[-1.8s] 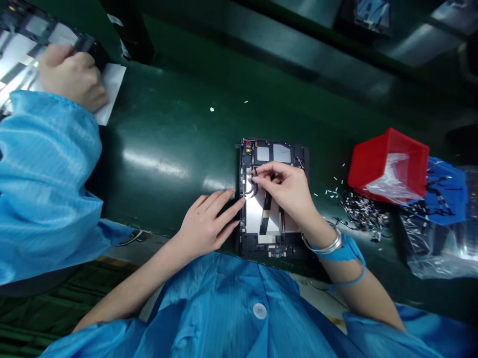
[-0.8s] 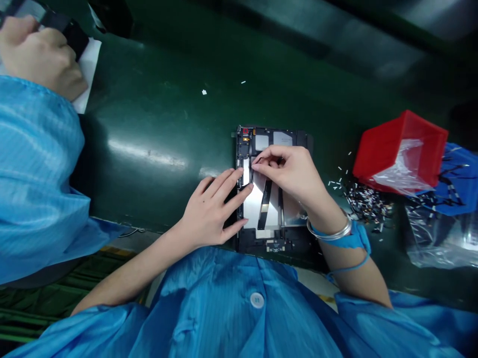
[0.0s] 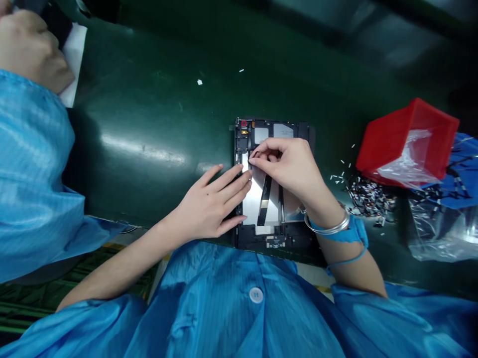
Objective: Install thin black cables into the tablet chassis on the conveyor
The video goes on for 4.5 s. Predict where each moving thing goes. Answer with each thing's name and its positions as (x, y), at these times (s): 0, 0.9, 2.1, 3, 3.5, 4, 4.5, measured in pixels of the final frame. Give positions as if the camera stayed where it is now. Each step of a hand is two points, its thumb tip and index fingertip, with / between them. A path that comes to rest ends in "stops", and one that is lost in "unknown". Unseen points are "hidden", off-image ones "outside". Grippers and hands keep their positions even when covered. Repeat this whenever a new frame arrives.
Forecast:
black tablet chassis with silver panels: (272, 185) (276, 190) hidden (373, 12) hidden hidden hidden
left hand: (248, 215)/(251, 185) (234, 218)/(235, 190) unknown
right hand: (252, 158)/(251, 161) (304, 208)/(306, 197) (372, 242)/(363, 242) (389, 236)/(379, 233) (379, 234)/(371, 235) (366, 237)/(355, 233) (357, 241)/(347, 229)

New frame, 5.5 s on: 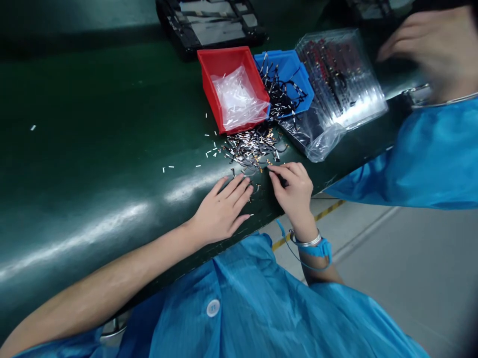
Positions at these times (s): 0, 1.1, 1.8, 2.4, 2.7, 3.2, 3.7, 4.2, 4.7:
left hand: (251, 215)/(253, 189) (258, 208)/(257, 184) (256, 209)/(257, 184) (256, 211)/(258, 183) (256, 211)/(258, 182) (256, 211)/(259, 183) (256, 210)/(258, 184) (249, 197)/(257, 184) (237, 221)/(247, 214)
right hand: (272, 171)/(264, 169) (286, 166)/(281, 165) (272, 170)/(270, 175) (261, 172)/(259, 177) (261, 172)/(261, 176) (259, 176)/(255, 176) (266, 184)/(255, 174) (274, 183)/(265, 178) (255, 189)/(256, 195)

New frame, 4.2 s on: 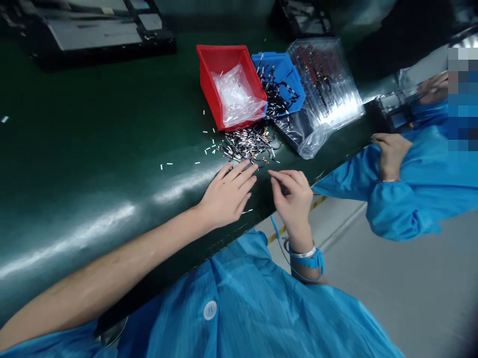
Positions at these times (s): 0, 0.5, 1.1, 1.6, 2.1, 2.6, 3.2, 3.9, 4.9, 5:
thin black cable: hidden hidden (249, 195) (214, 180) (197, 170) (194, 166) (185, 157) (186, 160) (192, 153) (194, 154)
left hand: (249, 193)/(256, 179) (240, 216)/(248, 209) (236, 217)/(247, 211) (212, 177)/(217, 194) (204, 182)/(203, 190) (202, 173)/(200, 187) (174, 155)/(185, 178) (193, 164)/(204, 183) (191, 162)/(208, 163) (190, 163)/(207, 163)
right hand: (272, 178)/(264, 174) (254, 185)/(255, 191) (259, 177)/(256, 185) (236, 173)/(228, 178) (205, 166)/(198, 160) (191, 158)/(198, 167) (194, 162)/(194, 169) (207, 157)/(162, 153) (197, 151)/(186, 156) (197, 149)/(188, 157)

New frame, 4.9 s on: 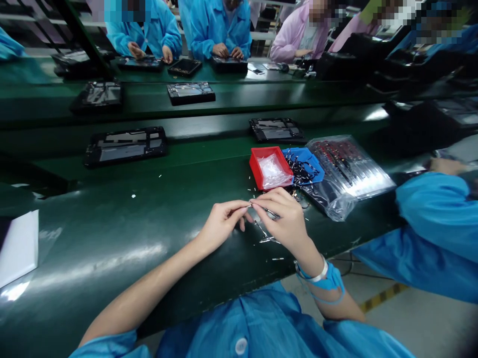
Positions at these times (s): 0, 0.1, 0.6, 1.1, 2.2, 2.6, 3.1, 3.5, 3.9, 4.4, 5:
black tablet chassis with silver panels: (126, 145) (126, 145) (126, 145) (126, 145) (185, 159) (200, 163) (206, 220) (207, 243) (207, 242) (209, 238) (215, 237)
thin black cable: (251, 204) (252, 204) (259, 200) (277, 189) hidden hidden (262, 200) (208, 246) (206, 240) (207, 237) (208, 235)
right hand: (255, 203)/(249, 205) (255, 202)/(249, 205) (264, 198)/(256, 197) (270, 187)/(261, 183) (270, 190)/(261, 191) (272, 189)/(265, 189) (260, 197)/(261, 197) (208, 233)/(211, 231) (205, 228)/(205, 227) (207, 225)/(208, 225) (209, 223)/(210, 224)

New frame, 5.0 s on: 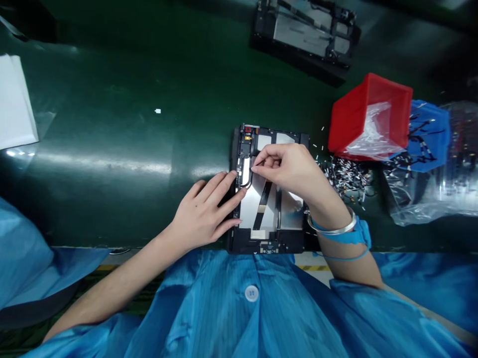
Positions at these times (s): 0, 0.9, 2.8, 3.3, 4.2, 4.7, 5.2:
black tablet chassis with silver panels: (269, 191) (271, 190) hidden outside stops
black tablet chassis with silver panels: (305, 28) (305, 28) (305, 28) (293, 84) (276, 161) (263, 174) (263, 174)
thin black cable: hidden hidden hidden hidden (314, 211) (359, 214) (353, 187)
right hand: (254, 168)/(254, 170) (269, 179)/(254, 164) (311, 167)/(298, 161) (310, 177)/(294, 174) (323, 215)/(319, 220) (374, 217)/(354, 220) (379, 181)/(346, 181)

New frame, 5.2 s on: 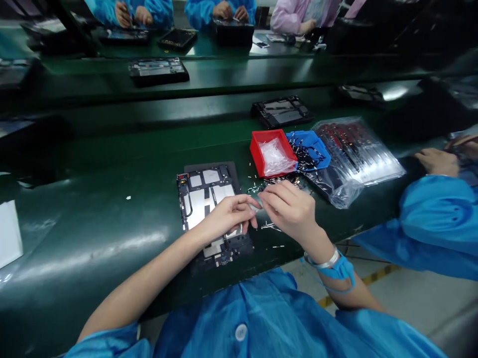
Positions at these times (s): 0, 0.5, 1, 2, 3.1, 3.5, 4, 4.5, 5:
thin black cable: (260, 203) (254, 194) (248, 193) (254, 192) (242, 187) (240, 188) (240, 187) (235, 188) (233, 189)
left hand: (260, 212)/(260, 211) (231, 194)/(230, 199) (232, 196)/(236, 195) (231, 193)/(236, 193) (239, 193)/(243, 198) (236, 191)/(246, 191) (235, 193)/(244, 191) (236, 192)/(243, 190) (231, 193)/(242, 192)
right hand: (266, 195)/(258, 200) (258, 195)/(259, 195) (253, 195)/(255, 195) (263, 199)/(261, 200) (242, 180)/(245, 179) (240, 186)/(240, 190) (248, 179)/(242, 182) (237, 188)/(231, 188) (235, 188)/(232, 189)

